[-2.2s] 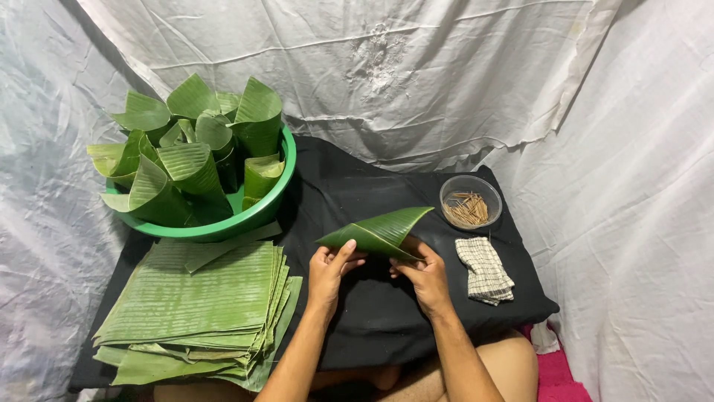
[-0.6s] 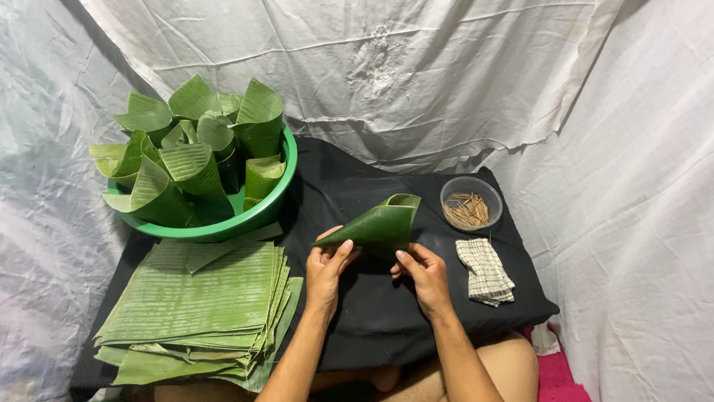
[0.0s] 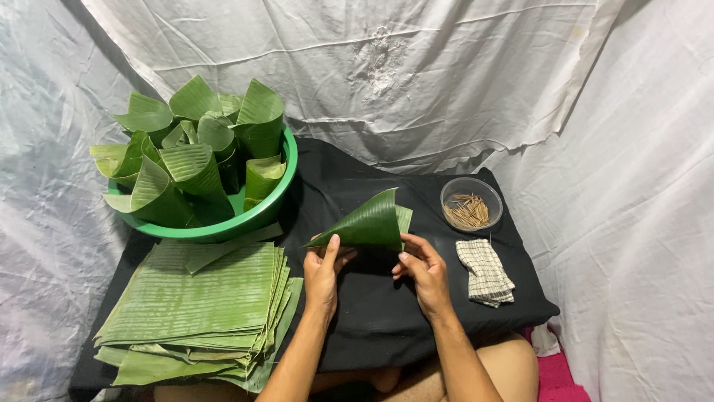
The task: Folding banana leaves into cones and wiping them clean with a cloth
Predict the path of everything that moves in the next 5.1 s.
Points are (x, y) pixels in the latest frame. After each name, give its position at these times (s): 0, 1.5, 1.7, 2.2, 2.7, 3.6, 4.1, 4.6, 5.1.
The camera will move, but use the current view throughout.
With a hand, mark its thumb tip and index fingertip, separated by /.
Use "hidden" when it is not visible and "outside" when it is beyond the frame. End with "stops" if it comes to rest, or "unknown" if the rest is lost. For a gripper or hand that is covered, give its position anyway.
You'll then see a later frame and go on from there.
rolled banana leaf cone: (370, 226) (371, 268) (375, 268) (378, 273) (385, 259) (383, 256) (377, 259) (377, 268) (375, 268)
left hand: (336, 239)/(333, 235) (355, 248)/(359, 236) (366, 251)/(364, 233) (375, 257)/(369, 234) (367, 257)/(370, 242) (364, 258)/(366, 237) (362, 250)/(372, 246) (358, 248)/(366, 243) (355, 244)/(357, 238)
right hand: (401, 254)/(401, 237) (421, 242)/(396, 245) (418, 244)/(392, 248) (394, 259)/(392, 249) (403, 250)/(401, 236) (407, 250)/(397, 240) (398, 254)/(389, 243) (391, 259)/(388, 246) (388, 260)/(385, 252)

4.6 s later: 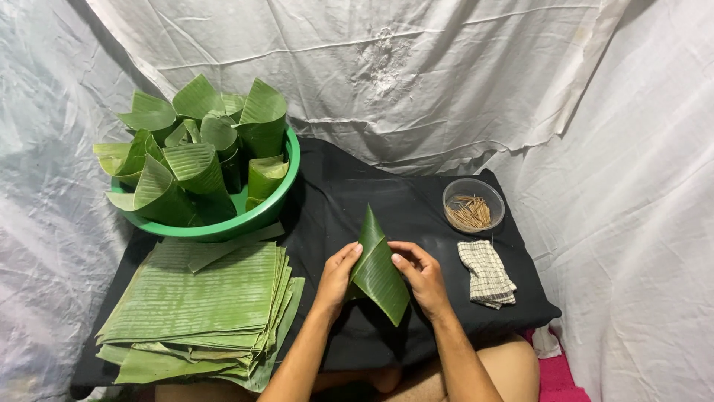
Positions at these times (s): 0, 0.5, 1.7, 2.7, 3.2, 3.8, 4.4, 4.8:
rolled banana leaf cone: (378, 268) (377, 268) (373, 249) (375, 243) (378, 237) (373, 236) stops
left hand: (360, 248)/(368, 244) (357, 244)/(359, 238) (346, 244)/(346, 236) (355, 246)/(344, 244) (354, 249)/(345, 247) (340, 241)/(345, 242) (353, 247)/(346, 238) (351, 241)/(350, 243)
right hand: (393, 259)/(389, 246) (390, 260)/(387, 252) (416, 248)/(400, 245) (414, 246)/(408, 250) (407, 251)/(406, 252) (403, 254)/(404, 240) (405, 252)/(400, 248) (400, 254)/(397, 255)

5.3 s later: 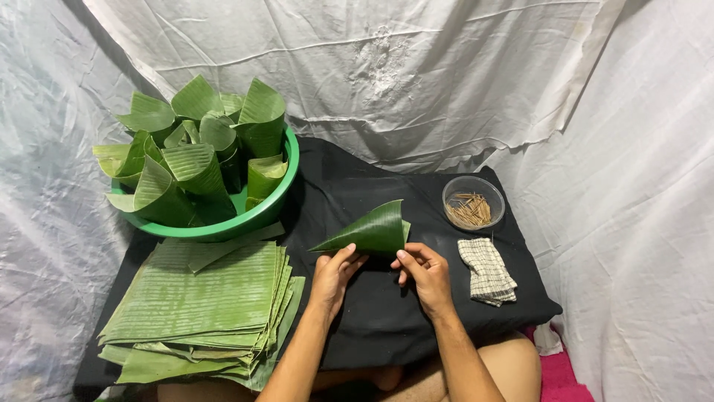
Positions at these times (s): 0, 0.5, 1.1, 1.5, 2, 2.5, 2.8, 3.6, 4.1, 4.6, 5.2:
rolled banana leaf cone: (370, 231) (370, 233) (380, 236) (395, 236) (389, 235) (380, 236) (377, 227) (373, 227) (380, 234) stops
left hand: (354, 247)/(352, 240) (344, 238)/(348, 238) (346, 241)/(355, 239) (363, 253)/(372, 240) (384, 275)/(370, 246) (378, 262)/(366, 252) (378, 260)/(364, 243) (380, 264)/(364, 238) (376, 259)/(365, 246) (380, 257)/(371, 247) (374, 261)/(373, 247)
right hand: (400, 253)/(398, 249) (393, 259)/(393, 252) (406, 249)/(403, 245) (412, 245)/(419, 232) (391, 255)/(404, 230) (390, 258)/(392, 246) (387, 259)/(395, 241) (385, 262)/(391, 240) (388, 261)/(394, 242) (381, 266)/(392, 242) (388, 257)/(393, 244)

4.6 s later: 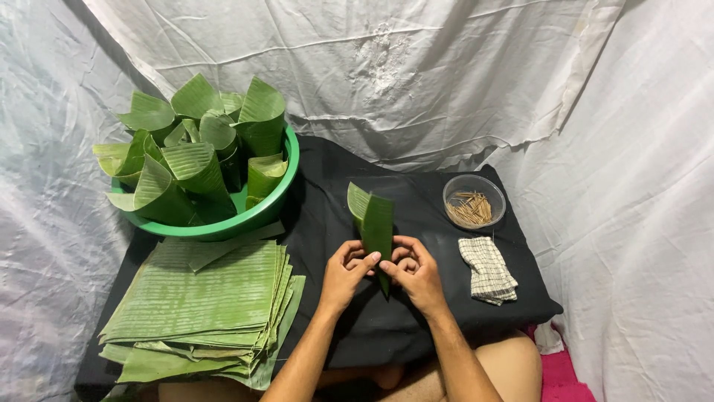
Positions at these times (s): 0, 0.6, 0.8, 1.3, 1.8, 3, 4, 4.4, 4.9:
rolled banana leaf cone: (375, 230) (375, 231) (380, 230) (384, 232) (381, 233) (375, 235) (385, 221) (387, 221) (378, 229)
left hand: (381, 256)/(372, 245) (375, 259)/(374, 246) (376, 261)/(375, 243) (380, 263)/(372, 240) (379, 261)/(367, 239) (381, 261)/(371, 244) (382, 257)/(364, 231) (381, 259)/(364, 234) (377, 257)/(358, 238)
right hand: (382, 265)/(393, 241) (389, 255)/(394, 242) (385, 259)/(391, 245) (387, 255)/(394, 248) (393, 254)/(395, 247) (385, 260)/(393, 246) (391, 256)/(395, 241) stops

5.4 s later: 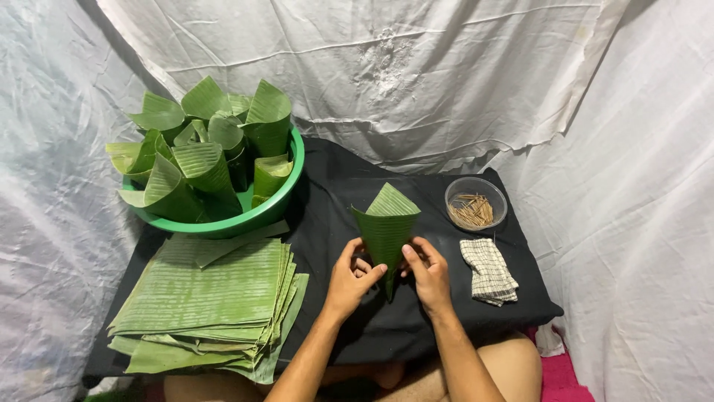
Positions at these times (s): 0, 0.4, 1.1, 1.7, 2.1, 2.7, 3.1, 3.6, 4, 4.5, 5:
rolled banana leaf cone: (386, 231) (346, 219) (191, 166) (190, 191) stops
flat rectangular banana leaf: (205, 286) (205, 286) (205, 286) (205, 286) (205, 286) (205, 286) (199, 290) (205, 298) (237, 299) (372, 274) (387, 274)
left hand: (386, 265)/(368, 239) (345, 255)/(334, 238) (213, 208)/(176, 192) (206, 222)/(173, 217) (198, 230)/(151, 212) (147, 292)/(140, 287) (147, 290)/(137, 283) (138, 296)/(137, 300) (169, 313)/(169, 322) (316, 271)/(311, 280) (340, 273)/(331, 265)
right hand: (406, 246)/(407, 240) (364, 245)/(363, 228) (222, 203)/(215, 168) (227, 206)/(230, 189) (233, 201)/(235, 185) (278, 265)/(274, 259) (268, 270)/(274, 260) (266, 261)/(272, 270) (312, 267)/(308, 266) (431, 265)/(432, 248) (461, 277)/(456, 264)

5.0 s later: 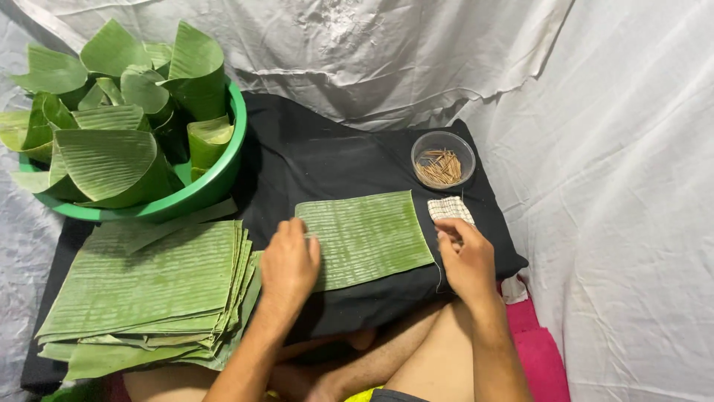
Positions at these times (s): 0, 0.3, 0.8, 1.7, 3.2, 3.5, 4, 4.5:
white checkered cloth: (451, 217) (451, 217) (451, 217) (451, 217) (453, 222) (457, 216) (314, 193) (332, 205)
left hand: (312, 241)/(301, 234) (383, 250)/(379, 224) (424, 252)/(411, 215) (421, 242)/(406, 213) (370, 240)/(366, 210) (316, 252)/(308, 225) (315, 264)/(307, 235) (312, 265)/(307, 236)
right hand: (440, 238)/(435, 225) (440, 245)/(450, 221) (436, 263)/(443, 261) (456, 237)/(461, 237) (444, 232)/(458, 211) (461, 227)/(461, 213) (324, 209)/(321, 195) (340, 227)/(326, 208)

